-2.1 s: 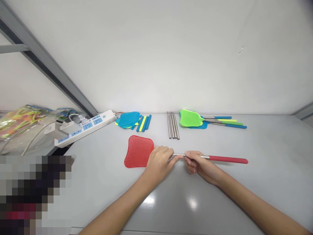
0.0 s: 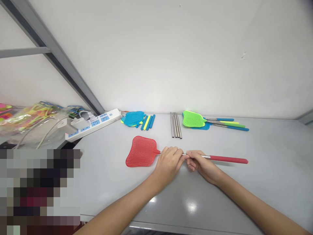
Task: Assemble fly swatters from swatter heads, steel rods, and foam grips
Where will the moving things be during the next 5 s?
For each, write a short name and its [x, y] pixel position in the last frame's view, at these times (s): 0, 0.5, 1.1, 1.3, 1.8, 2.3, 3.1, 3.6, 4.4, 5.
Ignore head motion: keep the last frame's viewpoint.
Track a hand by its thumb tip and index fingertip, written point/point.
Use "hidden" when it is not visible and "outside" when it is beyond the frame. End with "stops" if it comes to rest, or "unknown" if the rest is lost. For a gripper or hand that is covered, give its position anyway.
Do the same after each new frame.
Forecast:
left hand: [185, 156]/[182, 160] [186, 155]/[180, 157] [184, 154]/[178, 158] [184, 154]/[177, 158] [182, 153]/[175, 157] [181, 152]/[175, 156] [179, 151]/[175, 155] [182, 154]/[186, 150] [182, 156]/[182, 159] [183, 156]/[182, 159]
right hand: [188, 151]/[191, 165] [189, 152]/[194, 164] [189, 153]/[196, 163] [189, 152]/[196, 163] [190, 152]/[197, 163] [190, 151]/[199, 161] [191, 150]/[198, 162] [190, 149]/[192, 162] [189, 151]/[190, 165] [189, 152]/[195, 164]

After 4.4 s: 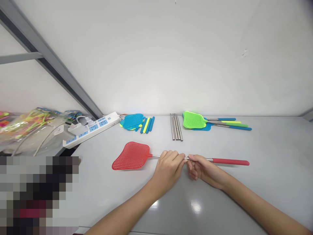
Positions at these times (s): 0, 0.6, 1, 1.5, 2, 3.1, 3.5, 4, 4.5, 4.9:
left hand: [184, 161]/[184, 162] [184, 160]/[184, 162] [185, 159]/[186, 158] [183, 160]/[185, 163] [180, 161]/[182, 166] [186, 159]/[173, 166] [187, 159]/[171, 166] [186, 158]/[170, 164] [184, 158]/[172, 163] [182, 156]/[172, 161]
right hand: [191, 154]/[193, 170] [191, 156]/[197, 169] [193, 151]/[197, 169] [190, 156]/[199, 171] [190, 158]/[196, 171] [190, 157]/[200, 169] stops

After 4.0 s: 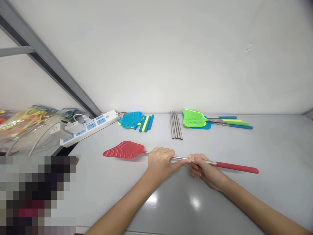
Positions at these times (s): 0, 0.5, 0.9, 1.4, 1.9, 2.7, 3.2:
red fly swatter with steel rod and red grip: [181, 158] [182, 158] [182, 156] [182, 154] [183, 152] [174, 164] [174, 165]
left hand: [186, 158]/[169, 164] [183, 158]/[171, 163] [181, 156]/[171, 161] [180, 155]/[171, 159] [182, 156]/[180, 153] [184, 155]/[186, 170] [188, 162]/[186, 172]
right hand: [190, 159]/[200, 168] [190, 158]/[200, 168] [190, 155]/[199, 168] [191, 154]/[198, 167] [192, 151]/[195, 163] [191, 161]/[197, 174] [189, 165]/[191, 177]

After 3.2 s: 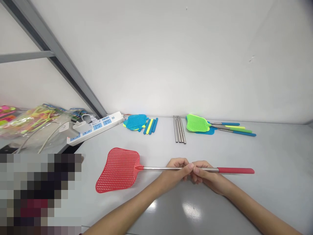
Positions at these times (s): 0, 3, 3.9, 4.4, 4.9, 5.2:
red fly swatter with steel rod and red grip: [178, 168] [180, 158] [181, 159] [180, 160] [175, 168] [175, 168]
right hand: [193, 168]/[196, 181] [199, 158]/[200, 171] [199, 158]/[200, 171] [198, 158]/[201, 174] [192, 165]/[196, 181] [193, 164]/[198, 180]

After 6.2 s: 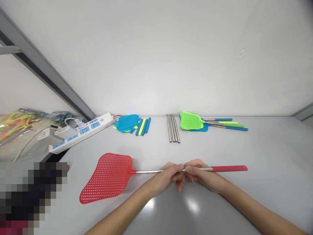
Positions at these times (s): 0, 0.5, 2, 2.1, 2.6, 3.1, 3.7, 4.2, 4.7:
left hand: [182, 164]/[173, 181] [181, 165]/[169, 177] [178, 162]/[165, 174] [178, 162]/[165, 174] [178, 161]/[164, 174] [178, 162]/[164, 173] [177, 161]/[163, 173] [178, 160]/[169, 178] [185, 168]/[182, 180]
right hand: [186, 168]/[195, 181] [186, 168]/[194, 180] [188, 164]/[198, 177] [188, 164]/[198, 177] [188, 164]/[198, 176] [189, 164]/[199, 177] [189, 165]/[198, 177] [189, 163]/[199, 176] [187, 167]/[190, 184]

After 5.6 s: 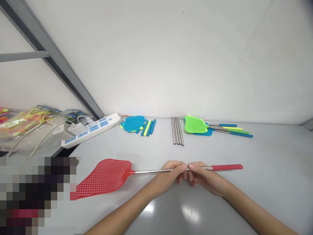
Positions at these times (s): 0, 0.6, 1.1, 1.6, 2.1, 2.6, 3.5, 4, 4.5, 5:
red fly swatter with steel rod and red grip: [169, 170] [169, 170] [169, 177] [169, 177] [169, 179] [169, 180] [169, 180] [169, 181] stops
left hand: [186, 163]/[188, 180] [190, 168]/[187, 173] [193, 171]/[193, 180] [193, 178]/[195, 181] [193, 178]/[194, 183] [192, 176]/[195, 185] [191, 174]/[194, 182] [191, 174]/[194, 183] [192, 177]/[195, 184] [191, 177]/[195, 185]

